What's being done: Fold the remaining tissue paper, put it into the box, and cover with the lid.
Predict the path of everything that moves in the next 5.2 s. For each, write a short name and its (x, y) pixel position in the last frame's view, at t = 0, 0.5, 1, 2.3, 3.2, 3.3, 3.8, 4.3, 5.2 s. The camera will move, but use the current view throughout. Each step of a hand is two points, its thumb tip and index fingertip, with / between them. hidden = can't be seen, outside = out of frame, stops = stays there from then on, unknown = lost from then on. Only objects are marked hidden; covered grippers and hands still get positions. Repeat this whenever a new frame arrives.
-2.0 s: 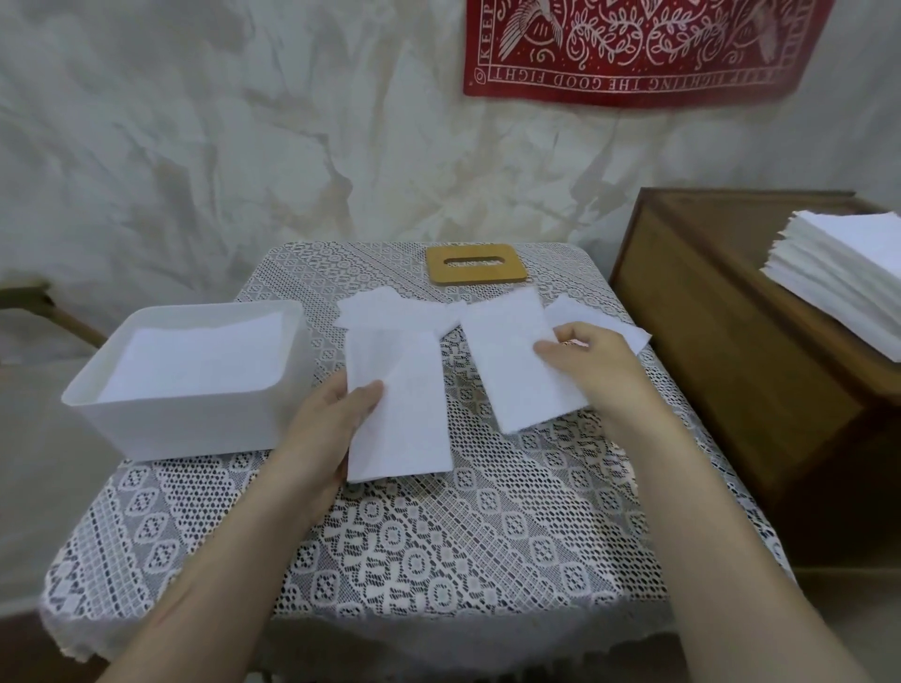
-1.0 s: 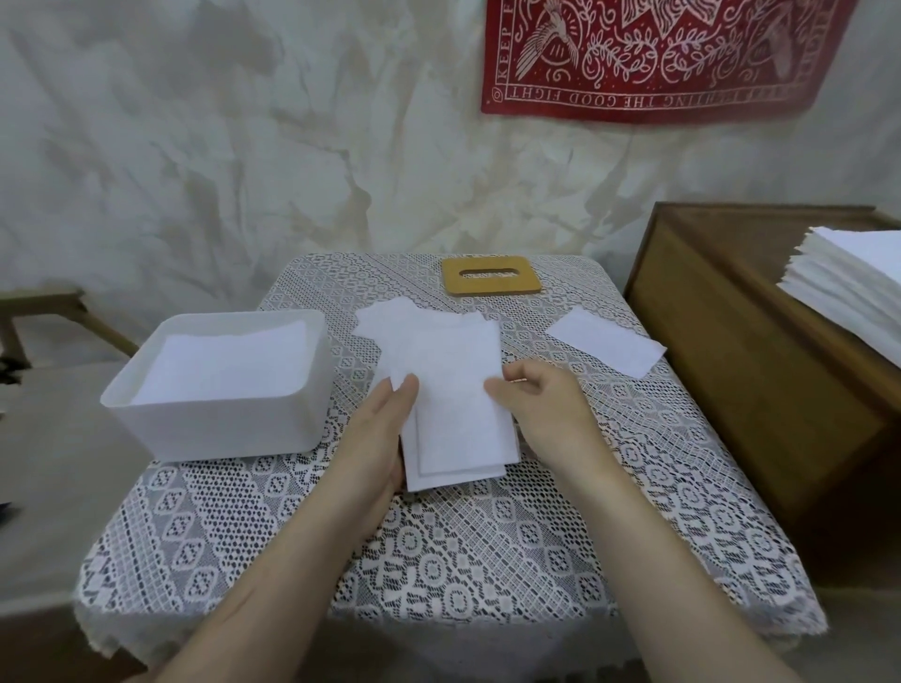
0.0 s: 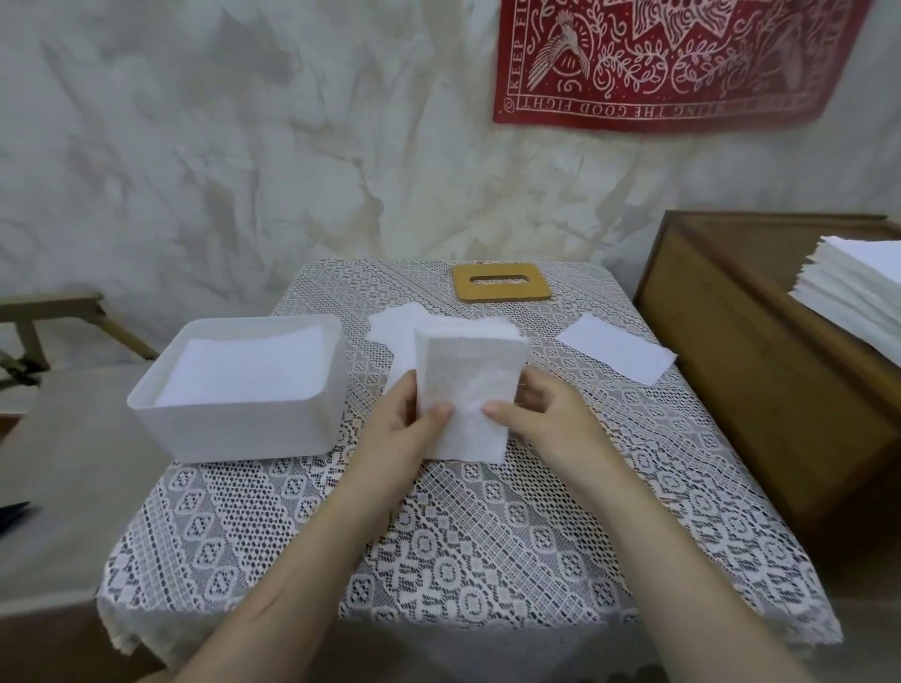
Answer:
stack of folded white tissues: (466, 394) (473, 401) (455, 394) (424, 416) (428, 414) (434, 414) (466, 417) (455, 419) (404, 455)
folded white tissue: (615, 349) (615, 349) (611, 343) (518, 416) (532, 390) (528, 385) (472, 411) hidden hidden
left hand: (448, 404)/(455, 374) (454, 394)/(462, 382) (439, 389)/(440, 370) (408, 414)/(412, 386) (402, 399)/(417, 384) (407, 400)/(421, 384) (416, 382)/(446, 379) (432, 404)/(442, 385) (378, 442)/(386, 417)
right hand: (487, 402)/(486, 375) (513, 376)/(511, 376) (625, 370)/(631, 368) (507, 415)/(516, 443) (549, 357)/(542, 365) (548, 355)/(539, 360) (493, 384)/(488, 392) (484, 386)/(495, 375) (476, 357)/(473, 357)

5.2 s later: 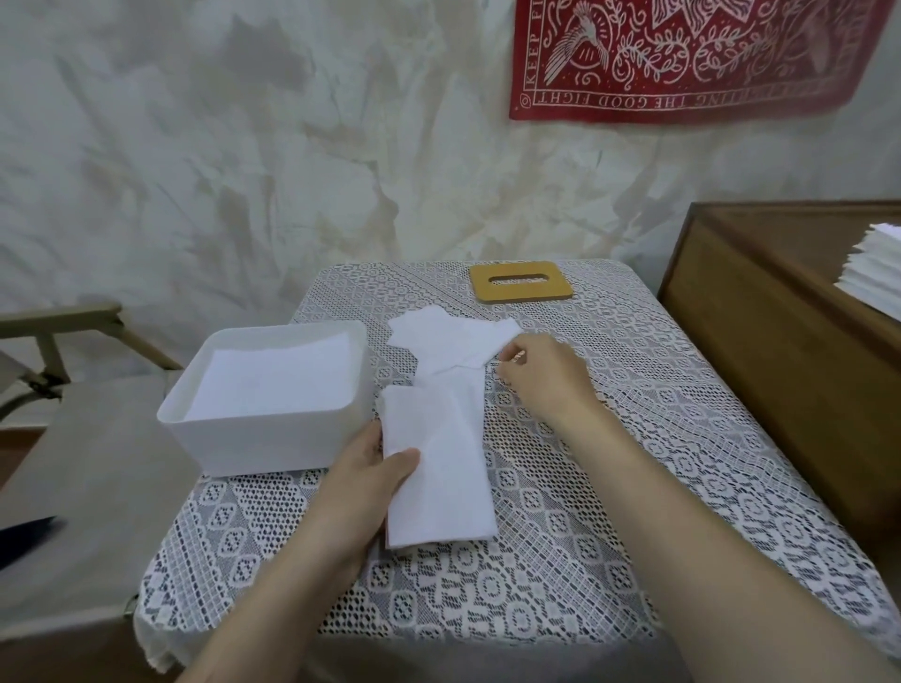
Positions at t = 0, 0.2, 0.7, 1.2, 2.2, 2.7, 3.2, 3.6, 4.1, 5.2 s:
stack of folded white tissues: (438, 463) (443, 467) (455, 459) (461, 451) (459, 447) (460, 443) (493, 461) (494, 456) (449, 469) (439, 483)
folded white tissue: (486, 339) (481, 342) (510, 355) (570, 415) (546, 416) (576, 392) (528, 443) (498, 441) hidden hidden
left hand: (411, 451)/(418, 425) (417, 452)/(424, 428) (430, 445)/(433, 417) (441, 438)/(446, 411) (439, 436)/(445, 406) (438, 427)/(444, 398) (465, 431)/(471, 399) (467, 423)/(471, 401) (431, 456)/(430, 431) (414, 468)/(425, 437)
right hand: (505, 360)/(502, 360) (494, 355)/(490, 349) (531, 344)/(525, 351) (548, 443)/(572, 419) (565, 427)/(573, 408) (614, 360)/(601, 365) (540, 389)/(547, 399) (509, 389)/(519, 398) (486, 411)/(490, 418) (477, 348)/(484, 344)

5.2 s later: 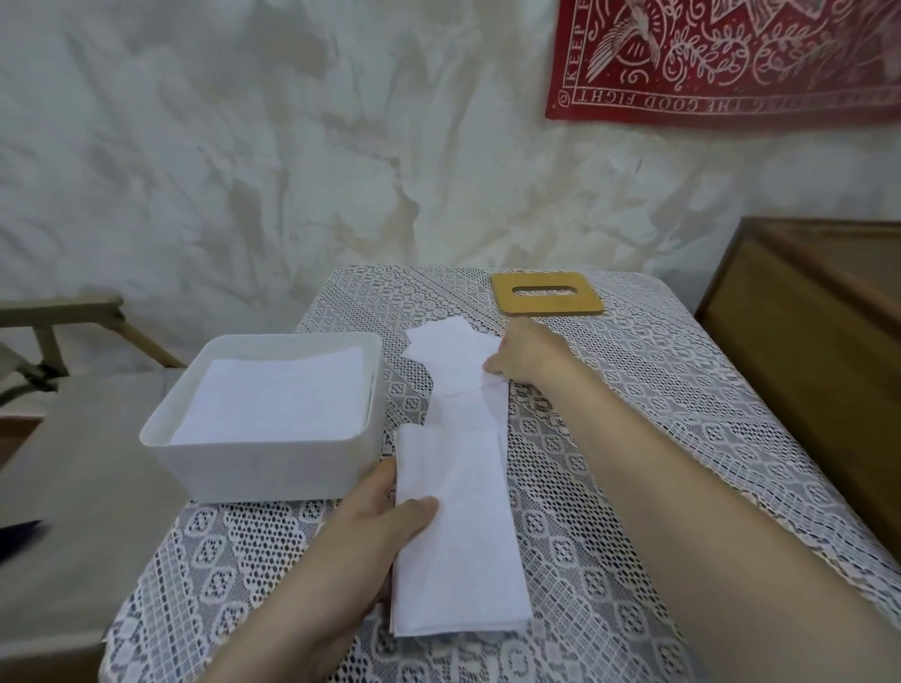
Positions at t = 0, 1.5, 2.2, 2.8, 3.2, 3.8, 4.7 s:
stack of folded white tissues: (458, 527) (440, 536) (436, 542) (472, 455) (491, 469) (486, 470) (497, 477)
small bunch of white tissues: (458, 358) (472, 400) (491, 378) (609, 446) (619, 465) (613, 458) (606, 467)
left hand: (429, 508)/(443, 471) (416, 514)/(430, 473) (411, 523)/(427, 476) (450, 441)/(459, 429) (472, 452)/(483, 425) (464, 449)/(476, 425) (476, 458)/(488, 432)
right hand: (499, 365)/(507, 362) (509, 421)/(520, 437) (515, 382)/(513, 378) (636, 411)/(647, 417) (656, 439)/(664, 448) (643, 419)/(640, 421) (617, 434)/(624, 444)

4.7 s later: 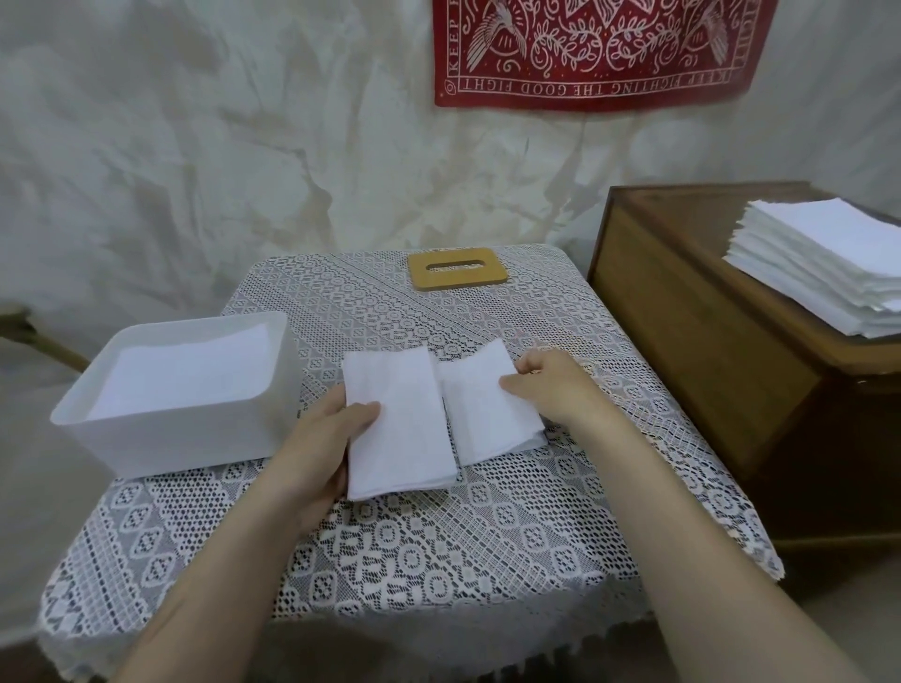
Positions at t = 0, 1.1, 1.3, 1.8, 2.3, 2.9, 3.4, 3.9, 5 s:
stack of folded white tissues: (398, 423) (410, 431) (423, 435) (411, 427) (426, 427) (431, 444) (430, 389) (430, 393) (445, 395)
small bunch of white tissues: (489, 403) (492, 400) (498, 405) (505, 355) (436, 397) hidden hidden hidden hidden
left hand: (377, 408)/(388, 387) (389, 415)/(400, 389) (401, 419)/(413, 394) (386, 405)/(399, 388) (371, 372)/(402, 372) (419, 411)/(435, 388) (395, 383)/(386, 351) (408, 375)/(393, 351) (407, 373)/(407, 358)
right hand: (504, 377)/(509, 385) (502, 370)/(512, 369) (511, 382)/(519, 381) (529, 338)/(526, 334) (455, 373)/(452, 364) (440, 370)/(456, 319) (465, 387)/(460, 355) (465, 375)/(466, 351) (490, 371)/(483, 350)

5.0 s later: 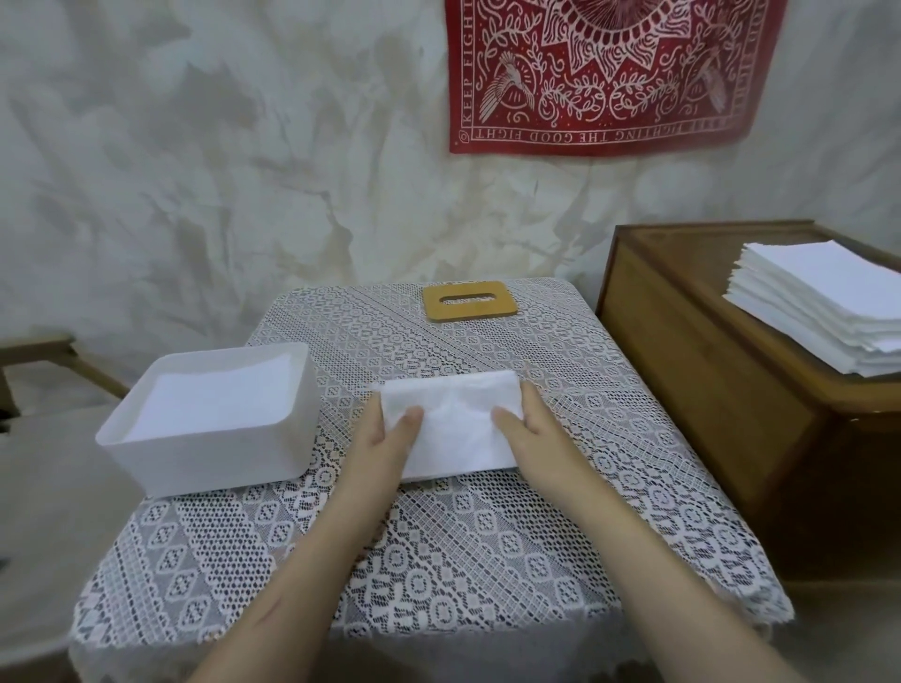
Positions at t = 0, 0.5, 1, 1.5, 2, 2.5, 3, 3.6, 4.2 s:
stack of folded white tissues: (453, 424) (459, 420) (331, 349) (208, 374) (209, 387) (214, 388) (286, 373) (400, 395) (392, 396)
white plastic tissue box: (214, 420) (214, 420) (214, 420) (214, 420) (214, 420) (222, 421) (292, 404) (398, 428) (392, 423)
left hand: (418, 403)/(418, 388) (418, 415)/(420, 390) (266, 356)/(270, 352) (136, 378)/(129, 371) (147, 393)/(141, 363) (173, 403)/(183, 392) (257, 404)/(242, 376) (385, 407)/(356, 375) (697, 310)/(683, 287)
right hand: (497, 402)/(490, 382) (506, 413)/(491, 391) (397, 334)/(386, 322) (274, 360)/(277, 353) (256, 366)/(279, 331) (230, 401)/(271, 367) (308, 434)/(345, 360) (455, 443)/(475, 378) (805, 331)/(795, 298)

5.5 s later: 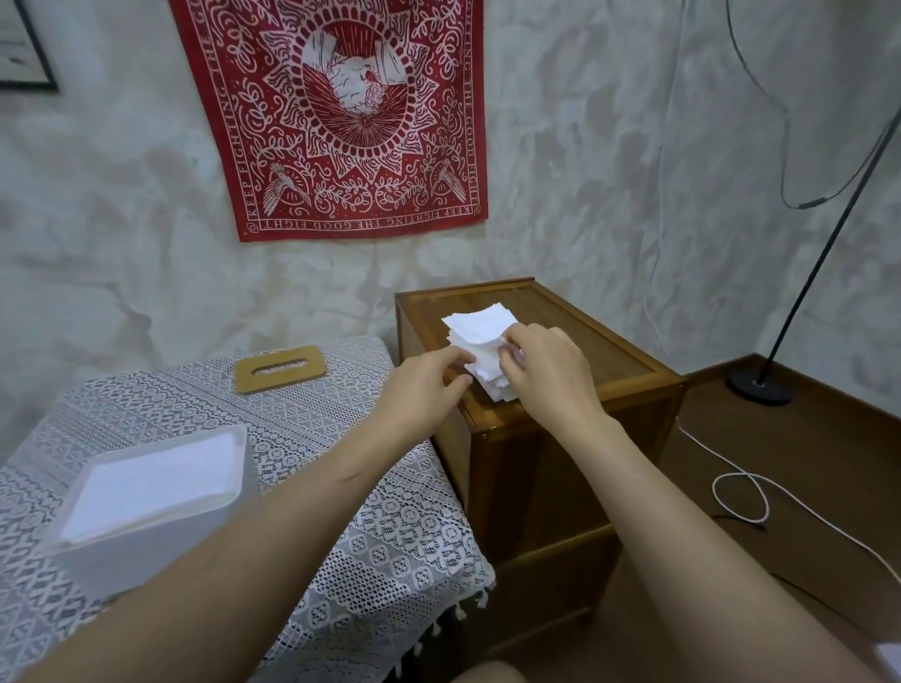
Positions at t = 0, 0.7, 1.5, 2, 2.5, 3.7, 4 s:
thin bundle of white tissues: (483, 331) (482, 334) (379, 383) (271, 584) (154, 600) (178, 609) (138, 570)
left hand: (467, 374)/(473, 359) (457, 378)/(465, 364) (373, 369)/(397, 386) (256, 569)/(282, 549) (140, 570)/(143, 526) (157, 590)/(156, 571) (107, 550)/(108, 535)
right hand: (504, 344)/(503, 339) (487, 353)/(492, 353) (410, 409)/(399, 392) (310, 555)/(320, 551) (246, 555)/(237, 538) (266, 569)/(245, 554) (232, 522)/(220, 512)

